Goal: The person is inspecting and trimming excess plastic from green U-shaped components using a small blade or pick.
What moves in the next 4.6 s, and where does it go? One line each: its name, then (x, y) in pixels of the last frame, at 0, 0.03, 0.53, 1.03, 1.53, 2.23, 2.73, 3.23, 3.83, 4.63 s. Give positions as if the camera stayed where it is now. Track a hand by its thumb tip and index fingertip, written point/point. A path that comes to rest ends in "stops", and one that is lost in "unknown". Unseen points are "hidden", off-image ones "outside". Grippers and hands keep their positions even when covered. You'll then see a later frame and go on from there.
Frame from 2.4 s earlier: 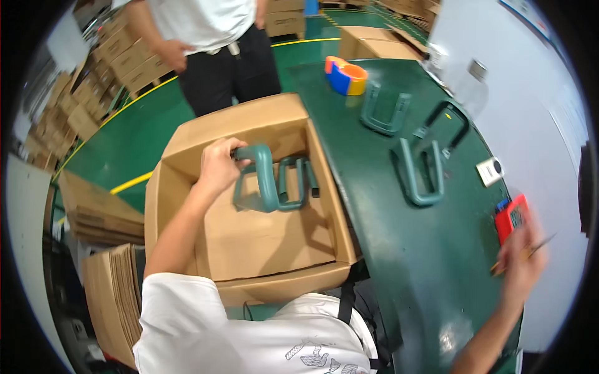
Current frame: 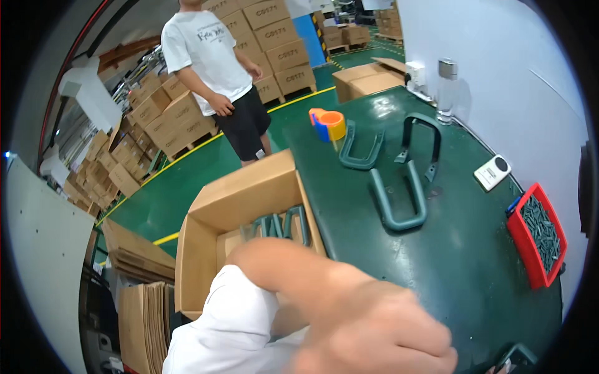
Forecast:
green U-shaped shell with flared ends: (517, 355) (517, 358) (514, 360) (513, 361) (513, 359) (513, 359) (513, 360) (516, 365) (498, 315) (482, 313)
rounded green U-shaped piece: hidden hidden hidden hidden hidden hidden hidden (503, 351) (473, 303) (475, 298)
left hand: outside outside outside (432, 369)/(443, 361) outside outside outside (462, 295)/(472, 296) (457, 294)/(466, 291) (455, 311)/(463, 306)
right hand: (491, 369)/(506, 364) (491, 369)/(505, 364) (488, 371)/(504, 365) (488, 370)/(504, 365) (490, 368)/(501, 365) (489, 368)/(500, 366) (489, 369)/(499, 367) (482, 366)/(493, 365) (468, 332)/(474, 326) (457, 334)/(476, 318)

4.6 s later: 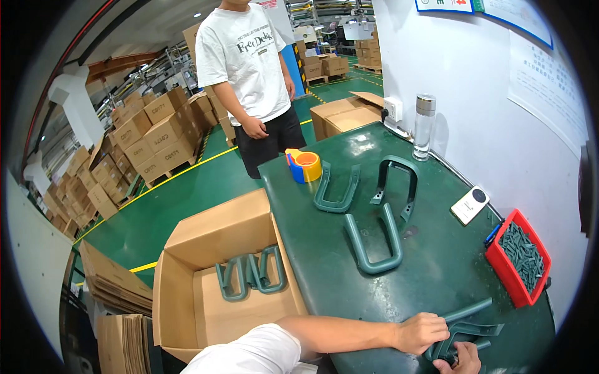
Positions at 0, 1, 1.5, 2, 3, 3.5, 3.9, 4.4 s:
yellow-handled trimming knife: hidden hidden hidden hidden (461, 355) (499, 350) (496, 348) (488, 351)
green U-shaped shell with flared ends: (463, 338) (471, 335) (489, 334) (493, 337) (488, 309) (494, 278) (500, 289) (497, 293)
rounded green U-shaped piece: (455, 327) (452, 326) (453, 328) (444, 296) (433, 280) stops
left hand: (435, 340)/(444, 335) (437, 334)/(444, 330) (429, 361)/(440, 347) (442, 325)/(441, 319) (496, 265)/(487, 261) (491, 251)/(488, 258) (492, 272)/(491, 269) (487, 298)/(486, 283)
right hand: (439, 361)/(457, 344) (442, 362)/(462, 348) (460, 360)/(483, 348) (466, 360)/(489, 349) (462, 344)/(473, 330) (490, 330)/(516, 311) (495, 326)/(507, 313) (498, 329)/(507, 314)

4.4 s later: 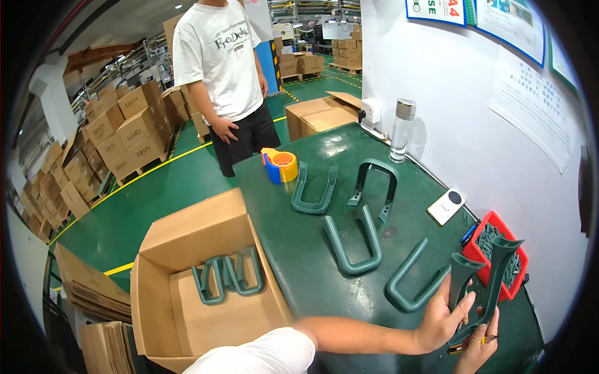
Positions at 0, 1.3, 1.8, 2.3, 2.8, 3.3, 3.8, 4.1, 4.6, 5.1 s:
green U-shaped shell with flared ends: (479, 290) (499, 326) (500, 334) stops
left hand: (471, 295)/(469, 282) (472, 349)/(486, 326) (473, 354)/(484, 342) (474, 354)/(483, 344) (474, 354)/(484, 345) (474, 355)/(484, 345) (474, 356)/(485, 346) (474, 356)/(485, 347) (475, 355)/(485, 344) (477, 352)/(487, 341)
right hand: (482, 323)/(489, 309) (484, 323)/(479, 325) (483, 328)/(477, 330) (487, 327)/(475, 331) (477, 327)/(470, 328) (476, 328)/(469, 329) (475, 328)/(469, 332) (474, 329)/(467, 334) (474, 328)/(468, 331) (479, 325)/(473, 325)

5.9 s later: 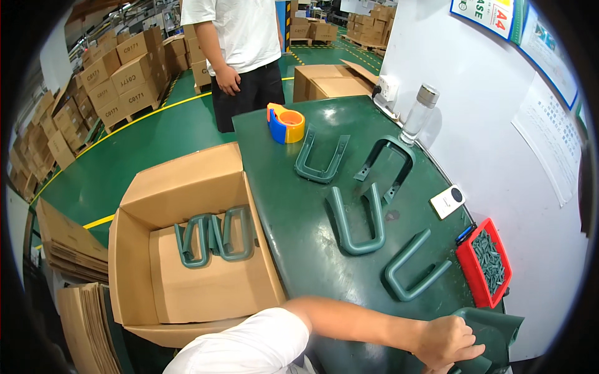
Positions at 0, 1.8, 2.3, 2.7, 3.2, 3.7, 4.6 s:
yellow-handled trimming knife: hidden hidden hidden (450, 336) (452, 330) (475, 325) (480, 328)
green U-shaped shell with flared ends: (482, 344) (476, 235) (482, 244) (481, 277) (444, 282) (484, 224) (432, 328)
left hand: (453, 360)/(479, 345) (477, 233)/(475, 218) (484, 244)/(482, 226) (490, 266)/(494, 252) (466, 268)/(482, 259) (467, 302)/(478, 278) (476, 302)/(472, 297)
right hand: (457, 320)/(449, 322) (443, 364)/(457, 363) (448, 322)/(455, 314) (476, 308)/(469, 301) (455, 311)/(434, 310) (476, 309)/(464, 305) (483, 310)/(480, 301)

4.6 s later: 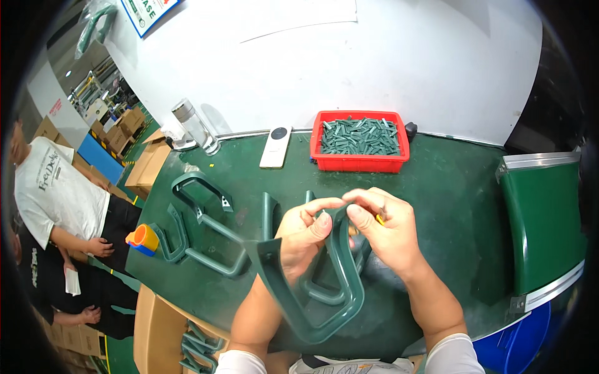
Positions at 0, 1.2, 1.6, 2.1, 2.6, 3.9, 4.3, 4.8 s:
yellow-handled trimming knife: (380, 220) (361, 223) (374, 203) (382, 226) (377, 247) (379, 199) (389, 195) (392, 196)
green U-shaped shell with flared ends: (314, 280) (312, 255) (315, 275) (328, 259) (306, 206) (261, 182) (274, 190) (277, 193)
left hand: (327, 218)/(343, 201) (320, 222)/(310, 196) (330, 240)/(321, 211) (340, 238)/(322, 210) (308, 212)/(322, 208) (319, 249)/(295, 216) (323, 273)/(304, 234) (322, 280)/(301, 240)
right hand: (351, 210)/(346, 201) (341, 221)/(352, 220) (358, 194)/(367, 202) (346, 225)/(346, 222) (346, 235)/(345, 219) (361, 194)/(367, 194) (372, 187)/(374, 187) (374, 186)/(376, 188)

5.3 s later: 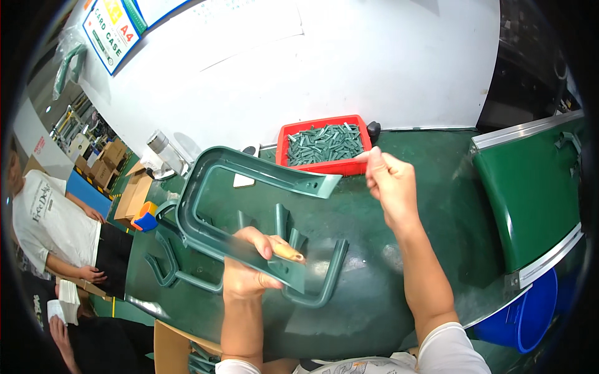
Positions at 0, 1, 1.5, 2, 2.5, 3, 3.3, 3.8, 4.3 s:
yellow-handled trimming knife: (373, 157) (359, 222) (360, 222) (359, 222) (356, 229) (315, 235) (303, 253) (317, 242) (322, 236)
green U-shaped shell with flared ends: (243, 211) (242, 212) (243, 211) (243, 212) (216, 195) (251, 218) (256, 226) stops
left hand: (279, 290)/(262, 255) (274, 292)/(258, 255) (273, 291)/(258, 255) (274, 292)/(258, 256) (232, 225)/(229, 210) (224, 211)/(243, 211) (240, 212)/(255, 219) (222, 208)/(238, 222) (214, 208)/(232, 221)
right hand: (368, 150)/(356, 171) (349, 179)/(341, 217) (350, 178)/(341, 216) (349, 179)/(341, 219) (349, 195)/(342, 226) (308, 239)/(300, 226) (301, 258)/(297, 246) (307, 242)/(301, 233) (314, 230)/(311, 228)

